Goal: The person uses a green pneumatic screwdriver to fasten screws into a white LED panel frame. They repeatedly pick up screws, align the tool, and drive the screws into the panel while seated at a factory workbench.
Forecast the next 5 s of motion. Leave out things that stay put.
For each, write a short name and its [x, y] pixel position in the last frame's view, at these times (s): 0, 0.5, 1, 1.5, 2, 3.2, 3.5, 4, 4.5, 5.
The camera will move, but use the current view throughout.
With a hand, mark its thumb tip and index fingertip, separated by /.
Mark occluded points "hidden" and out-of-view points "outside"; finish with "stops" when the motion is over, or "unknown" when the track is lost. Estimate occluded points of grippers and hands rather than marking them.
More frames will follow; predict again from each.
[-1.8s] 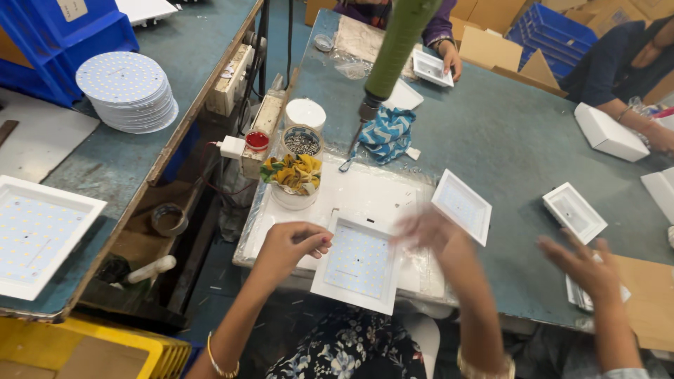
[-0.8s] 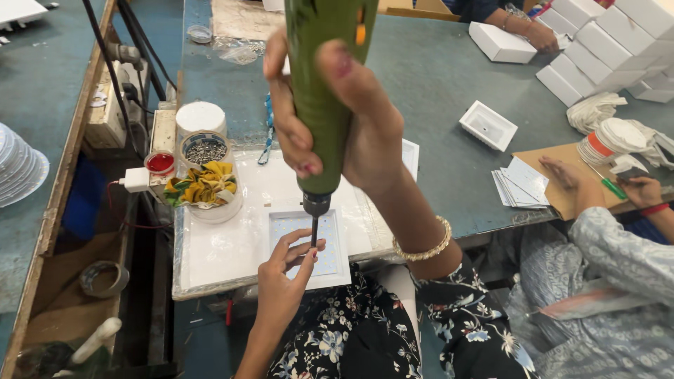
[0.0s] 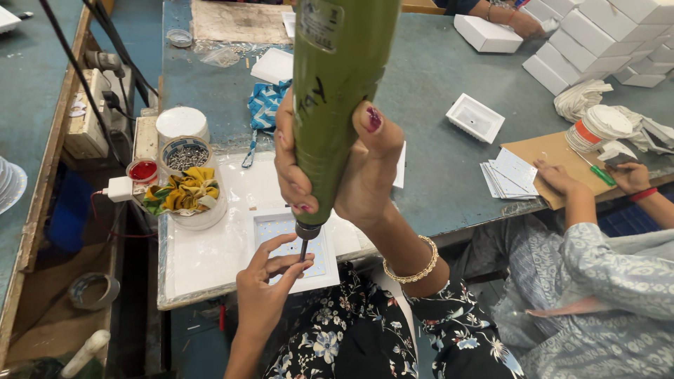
green powered screwdriver: [335, 95] [346, 95] [352, 127] [351, 129] [347, 128] [403, 125] [404, 129] [411, 131] [444, 130] [457, 134]
small metal screw: [301, 263] [300, 248] [303, 220] [303, 214] [304, 217] hidden hidden hidden hidden hidden
left hand: [303, 262]/[295, 237] [303, 250]/[291, 221] [304, 266]/[298, 229] [302, 265]/[300, 230] [302, 265]/[300, 232] [280, 218]/[266, 195] [318, 180]/[318, 173] [314, 175]/[315, 174] [305, 199]/[307, 201] [334, 273]/[333, 268]
right hand: [375, 106]/[295, 151] [371, 119]/[299, 140] [351, 146]/[317, 143] [353, 144]/[320, 144] [349, 145]/[314, 142] [428, 143]/[369, 149] [433, 147]/[372, 151] [437, 152]/[378, 154] [483, 154]/[408, 157] [509, 158]/[401, 174]

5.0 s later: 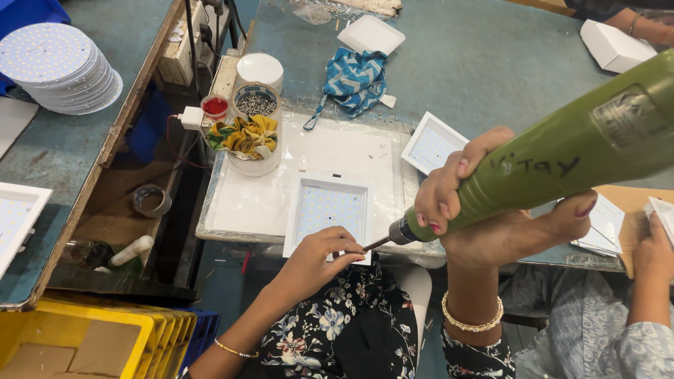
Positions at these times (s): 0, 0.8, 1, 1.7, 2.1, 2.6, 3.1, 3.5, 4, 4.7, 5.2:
green powered screwdriver: [553, 156] [527, 165] [519, 161] [452, 193] [457, 199] [456, 214] [446, 212] [427, 197] [407, 200] [414, 214] [421, 213]
small metal screw: [362, 251] [356, 252] [351, 250] [337, 242] stops
left hand: [360, 259]/[360, 253] [360, 261]/[349, 254] [356, 257]/[349, 249] [327, 246]/[337, 207] unknown
right hand: [620, 203]/[470, 182] [583, 209]/[455, 183] [564, 206]/[445, 185] [461, 228]/[398, 197] [473, 237]/[405, 200] [467, 256]/[401, 208] [454, 249]/[395, 207] [431, 234]/[380, 197] [402, 233]/[367, 197] [408, 252]/[378, 205] [413, 248]/[383, 205]

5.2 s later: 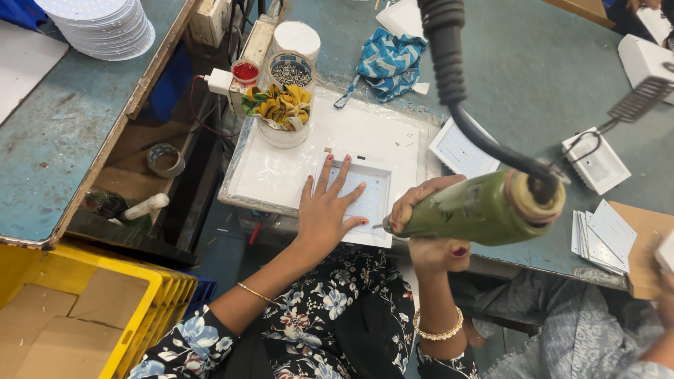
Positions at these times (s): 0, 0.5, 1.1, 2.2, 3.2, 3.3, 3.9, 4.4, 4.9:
green powered screwdriver: [472, 208] [473, 207] [481, 198] [482, 186] [497, 177] [502, 170] [559, 168] [564, 167] [568, 169]
left hand: [365, 226]/[364, 186] [362, 228]/[365, 187] [354, 237]/[367, 190] [353, 237]/[369, 191] [353, 236]/[368, 190] [353, 236]/[368, 189] [345, 199]/[365, 176] [368, 147]/[379, 136] [396, 142]/[397, 137]
right hand: [465, 243]/[426, 196] [462, 237]/[428, 195] [474, 237]/[433, 192] [481, 225]/[433, 184] [503, 215]/[442, 178] [507, 205]/[444, 173] [578, 209]/[503, 169] [586, 213]/[505, 168] [593, 219]/[502, 176]

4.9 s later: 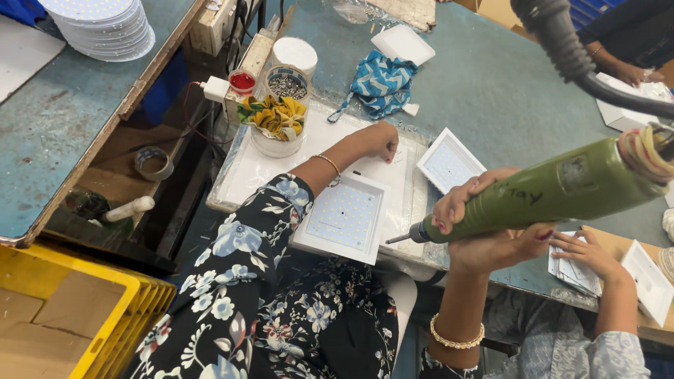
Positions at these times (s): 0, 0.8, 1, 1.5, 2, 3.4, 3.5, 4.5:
green powered screwdriver: [539, 192] [544, 202] [533, 204] [495, 189] [458, 176] [417, 153] [442, 152] [518, 171]
small metal screw: hidden hidden [349, 235] [341, 235] [308, 216] [288, 217] hidden hidden
left hand: [386, 161]/[387, 156] [362, 193]/[360, 189] [345, 236]/[347, 219] [343, 239]/[348, 212] [315, 205]/[306, 186] [320, 179]/[308, 193] [320, 177]/[307, 191] [403, 113]/[405, 113]
right hand: [560, 237]/[481, 195] [604, 251]/[499, 205] [638, 256]/[513, 199] [582, 229]/[472, 188] [511, 219]/[420, 180] [434, 194]/[365, 162] [492, 190]/[410, 154] [536, 201]/[466, 170]

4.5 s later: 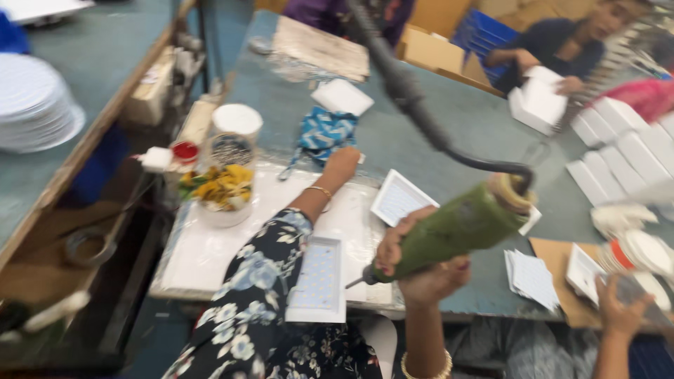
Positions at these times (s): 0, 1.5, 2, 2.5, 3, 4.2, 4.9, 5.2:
green powered screwdriver: [453, 230] [481, 255] [479, 238] [356, 176] [345, 175] [354, 205] [342, 177] [359, 178]
small metal screw: hidden [322, 320] [313, 313] [293, 269] [284, 260] [285, 254] [290, 252] [288, 248]
left hand: [353, 160]/[355, 159] [319, 325]/[315, 302] [314, 318]/[306, 292] [277, 250]/[268, 257] [279, 244]/[273, 254] [282, 242]/[273, 255] stops
right hand: [472, 260]/[408, 230] [525, 300]/[417, 263] [516, 277]/[412, 250] [373, 204]/[322, 186] [356, 202]/[315, 183] [360, 239]/[314, 206] [347, 207]/[311, 187] [360, 211]/[321, 191]

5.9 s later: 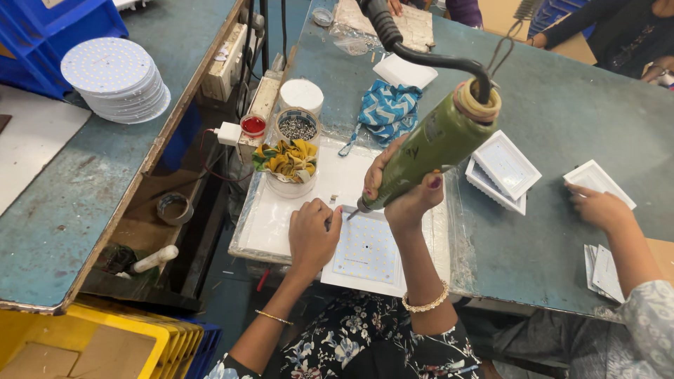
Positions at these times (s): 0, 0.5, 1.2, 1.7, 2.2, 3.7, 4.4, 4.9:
green powered screwdriver: [432, 145] [426, 147] [426, 145] [503, 165] [507, 163] [508, 168] [509, 177] [536, 172]
right hand: [443, 176]/[390, 158] [431, 175]/[387, 159] [435, 178]/[389, 155] [516, 192]/[460, 172] [527, 192]/[464, 171] [527, 200]/[461, 178] [521, 212]/[457, 182] [562, 204]/[487, 172]

